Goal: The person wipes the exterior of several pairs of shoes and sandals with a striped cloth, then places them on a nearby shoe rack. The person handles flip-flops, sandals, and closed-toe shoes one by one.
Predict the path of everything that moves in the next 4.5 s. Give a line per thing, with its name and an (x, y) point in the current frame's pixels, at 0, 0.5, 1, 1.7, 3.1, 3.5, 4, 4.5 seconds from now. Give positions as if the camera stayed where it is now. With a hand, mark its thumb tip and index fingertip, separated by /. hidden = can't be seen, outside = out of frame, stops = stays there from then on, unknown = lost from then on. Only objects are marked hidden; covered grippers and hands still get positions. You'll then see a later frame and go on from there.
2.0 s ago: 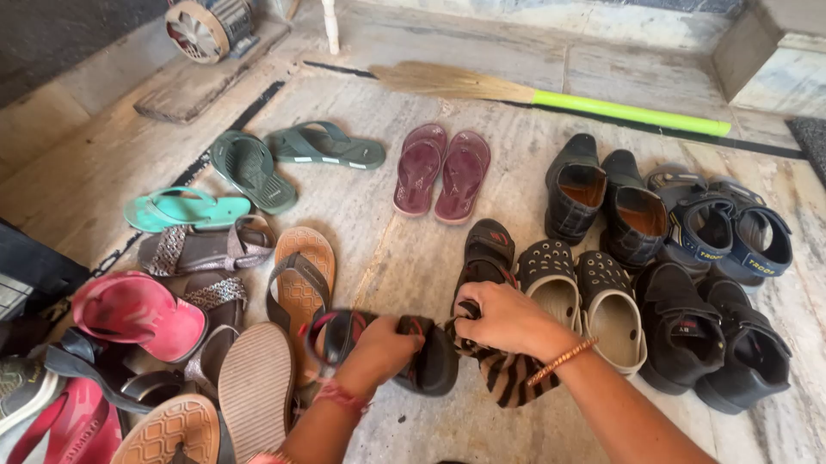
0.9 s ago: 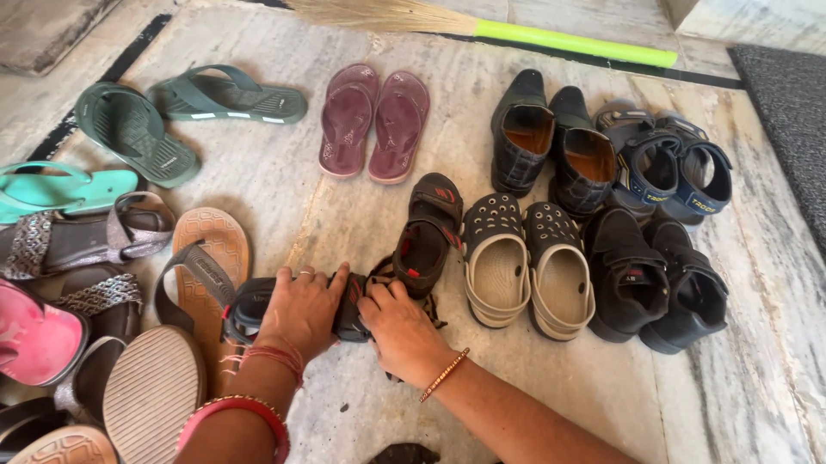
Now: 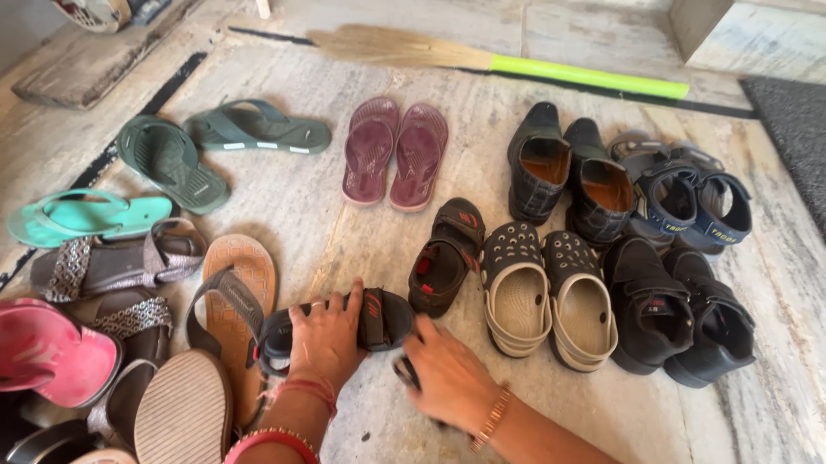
striped cloth: (410, 374) (471, 440) stops
black sandal with red accents: (338, 327) (348, 328) (354, 317) (393, 230) outside (787, 321) (751, 327) (740, 321)
black sandal with red accents: (445, 255) (445, 255) (448, 252) (448, 257) outside outside outside outside
left hand: (367, 356)/(357, 275) (307, 388)/(303, 305) (305, 328)/(280, 320) (410, 256)/(390, 248) outside outside (784, 403)/(781, 355) (764, 380)/(769, 347)
right hand: (416, 389)/(419, 356) (417, 328)/(425, 268) (430, 300)/(444, 283) (438, 269)/(455, 243) outside outside outside outside

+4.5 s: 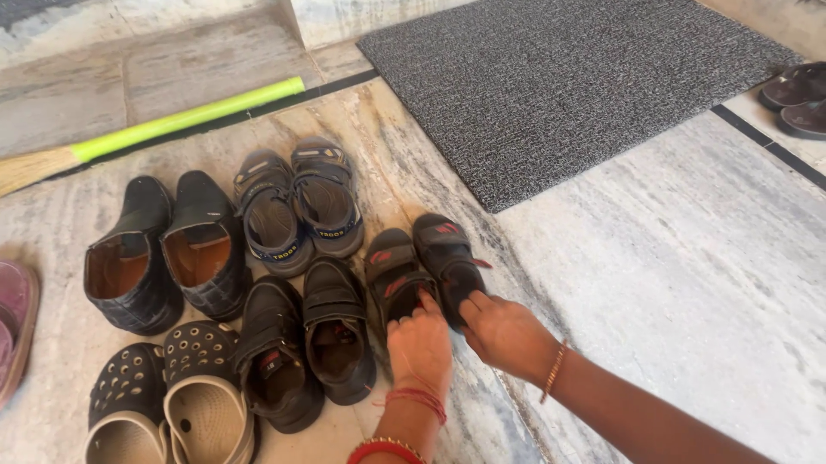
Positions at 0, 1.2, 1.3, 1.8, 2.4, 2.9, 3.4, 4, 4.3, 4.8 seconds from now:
black sandal with red accents: (398, 278) (385, 298) stops
left hand: (429, 324)/(421, 291) outside outside outside outside outside outside outside outside outside
right hand: (467, 335)/(472, 323) outside outside outside outside outside outside outside outside outside

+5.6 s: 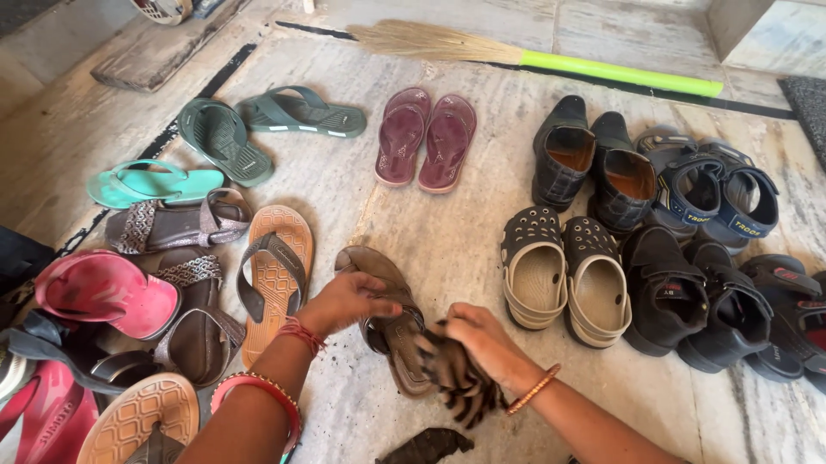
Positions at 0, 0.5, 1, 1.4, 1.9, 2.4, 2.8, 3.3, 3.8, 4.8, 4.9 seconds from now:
striped cloth: (458, 371) (425, 329) (431, 320) (418, 316) (415, 308) stops
brown strappy sandal: (387, 320) (387, 317) (392, 312) (390, 311) (384, 316) (375, 308) (381, 307) stops
left hand: (395, 310)/(381, 287) (395, 305)/(380, 275) (370, 295)/(373, 293) (376, 308)/(358, 280) (379, 330)/(367, 332) (344, 311)/(341, 306) (358, 294)/(352, 291) (358, 301)/(358, 291) (359, 312)/(355, 314) (358, 286)/(361, 277) (359, 290)/(364, 275)
right hand: (441, 324)/(447, 335) (411, 310)/(419, 294) (418, 306)/(418, 299) (403, 303)/(404, 291) (404, 306)/(400, 298) (393, 297)/(393, 287) (388, 301)/(386, 278) (391, 290)/(396, 286) (389, 289)/(395, 285) (389, 285)/(393, 277) (390, 285)/(394, 276)

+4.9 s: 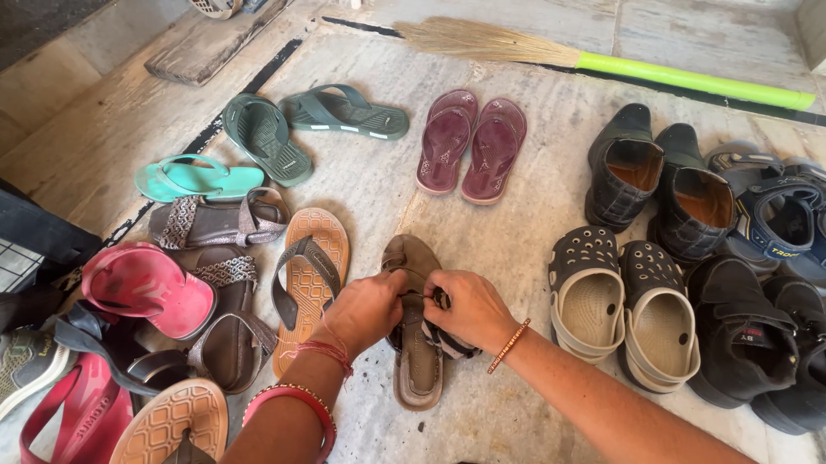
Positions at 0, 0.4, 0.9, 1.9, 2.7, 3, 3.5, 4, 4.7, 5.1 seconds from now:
striped cloth: (447, 335) (449, 331) (476, 346) (448, 320) (456, 312) (482, 342) (441, 334) (493, 318) (385, 305) (461, 345)
brown strappy sandal: (414, 321) (416, 317) (415, 323) (410, 284) (407, 280) (415, 297) (412, 286) (402, 339) (401, 354) (404, 355)
left hand: (394, 305)/(400, 290) (402, 297)/(409, 288) (394, 303)/(395, 292) (407, 310)/(413, 303) (408, 294)/(406, 297) (400, 291)/(405, 289) (418, 289)/(405, 297) (382, 323)/(406, 304) (388, 330)/(354, 292) (367, 328)/(343, 306)
right hand: (428, 304)/(433, 295) (428, 300)/(435, 291) (448, 308)/(454, 302) (413, 361)/(420, 342) (423, 339)/(415, 312) (450, 389)/(438, 348) (438, 383)/(431, 342) (486, 318)/(483, 296) (394, 318)/(393, 301) (446, 335)/(438, 325)

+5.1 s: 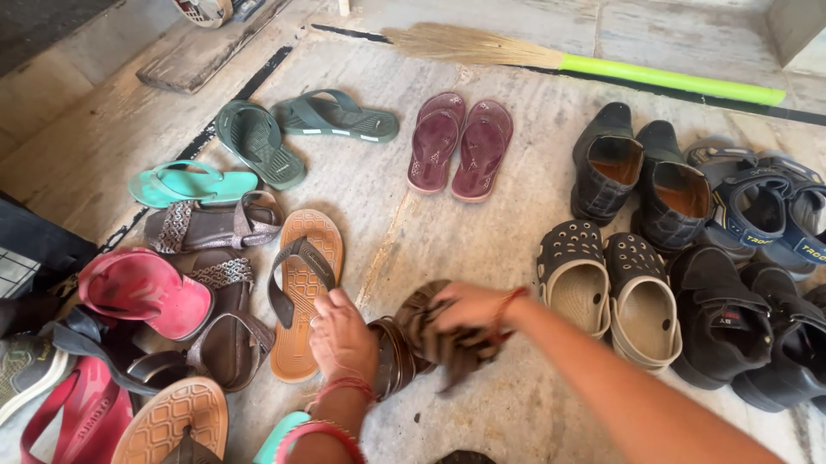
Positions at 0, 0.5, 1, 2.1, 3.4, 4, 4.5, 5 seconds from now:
striped cloth: (452, 338) (452, 296) (506, 380) (466, 343) (407, 272) (427, 342) (445, 268) (505, 259)
brown strappy sandal: (398, 351) (404, 345) (409, 342) (412, 306) (464, 339) (408, 294) (403, 319) (420, 327)
left hand: (360, 325)/(336, 304) (375, 318)/(413, 319) (381, 314)/(415, 304) (341, 270)/(420, 263) (399, 233)/(499, 263) (303, 248)/(396, 240) (336, 243)/(424, 262) (423, 307)/(423, 313)
right hand: (437, 329)/(429, 320) (447, 335)/(458, 294) (473, 367)/(473, 346) (458, 344)/(450, 323) (394, 266)/(409, 263) (437, 359)/(440, 332) (467, 284)/(457, 253) (513, 266)/(514, 212)

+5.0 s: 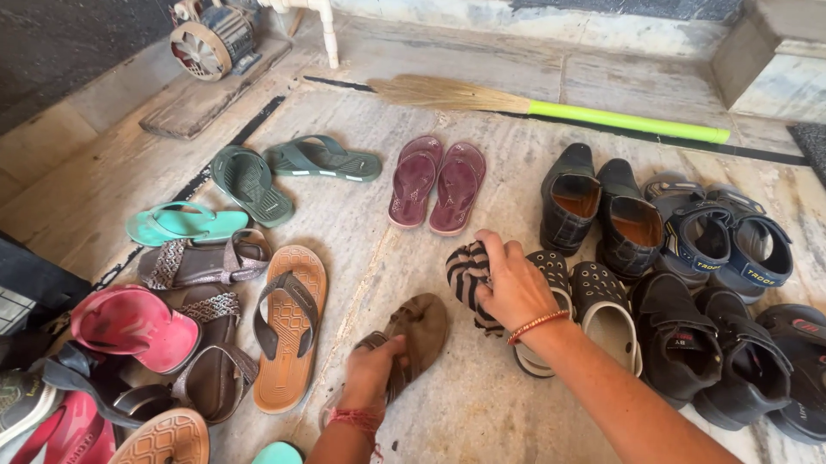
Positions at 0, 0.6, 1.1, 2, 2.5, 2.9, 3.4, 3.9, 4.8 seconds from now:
striped cloth: (475, 281) (427, 333) (427, 380) (442, 392) (471, 384) (469, 389) (513, 395) (374, 350) outside
brown strappy sandal: (400, 351) (386, 345) (390, 341) (427, 307) (471, 295) (464, 300) (474, 306) stops
orange flip-flop with grey straps: (163, 441) (163, 441) (163, 441) (163, 441) (163, 441) (163, 441) (163, 441) (163, 441) outside
left hand: (404, 331)/(404, 338) (399, 398)/(341, 321) (397, 405)/(347, 317) (403, 365)/(402, 328) (453, 357)/(446, 314) (457, 361)/(443, 331) (452, 359)/(432, 337) (352, 316)/(386, 316) outside
right hand: (483, 287)/(480, 238) (425, 343)/(420, 311) (405, 367)/(407, 344) (440, 357)/(450, 345) (474, 348)/(498, 317) (472, 352)/(494, 311) (479, 353)/(481, 326) (377, 349)/(332, 319) outside

